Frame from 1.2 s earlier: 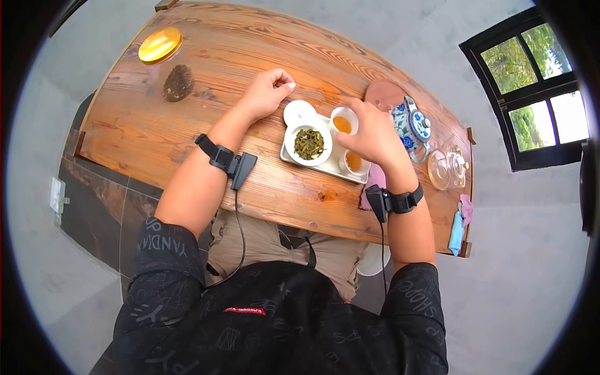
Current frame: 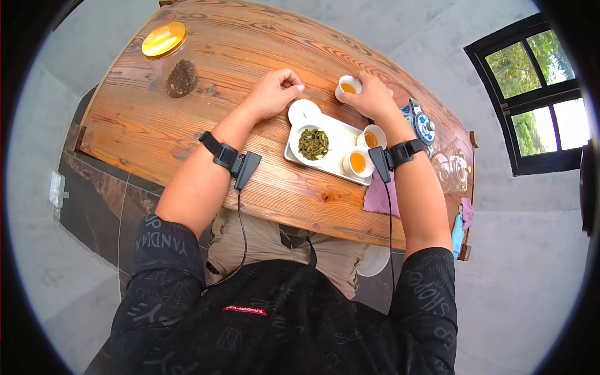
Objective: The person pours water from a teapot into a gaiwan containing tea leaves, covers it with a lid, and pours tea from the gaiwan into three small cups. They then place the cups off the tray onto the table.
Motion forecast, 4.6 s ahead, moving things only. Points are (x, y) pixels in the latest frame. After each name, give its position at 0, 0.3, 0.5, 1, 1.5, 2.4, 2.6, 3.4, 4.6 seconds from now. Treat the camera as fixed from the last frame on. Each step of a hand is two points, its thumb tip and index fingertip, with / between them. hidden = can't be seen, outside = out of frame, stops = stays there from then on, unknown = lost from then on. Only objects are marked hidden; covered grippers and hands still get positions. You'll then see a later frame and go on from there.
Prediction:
small white teacup: (371, 139) (371, 139) (371, 139) (371, 139) (373, 140) (418, 183) (417, 185) (434, 193) (433, 195)
right hand: (342, 94)/(355, 81) (341, 95)/(354, 80) (349, 98)/(362, 79) (386, 153)/(381, 121) (379, 152)/(375, 123) (417, 193)/(424, 168) (415, 194)/(422, 171) (430, 201)/(440, 180) (374, 183)/(396, 149)

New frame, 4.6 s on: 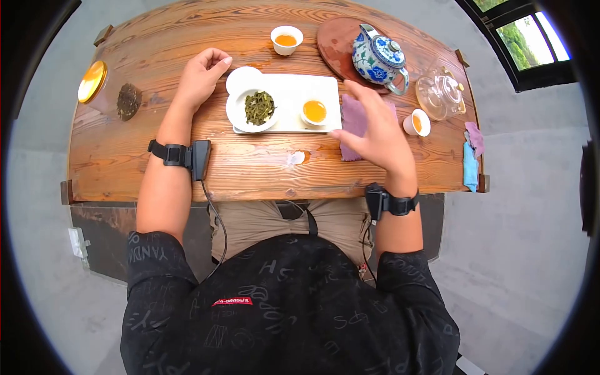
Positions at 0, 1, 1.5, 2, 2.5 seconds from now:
small white teacup: (315, 112) (370, 114) (369, 135) (355, 147) (311, 154)
right hand: (338, 128)/(350, 82) (361, 121)/(380, 86) (365, 145)/(378, 109) (350, 159)/(361, 122) (310, 170)/(312, 127)

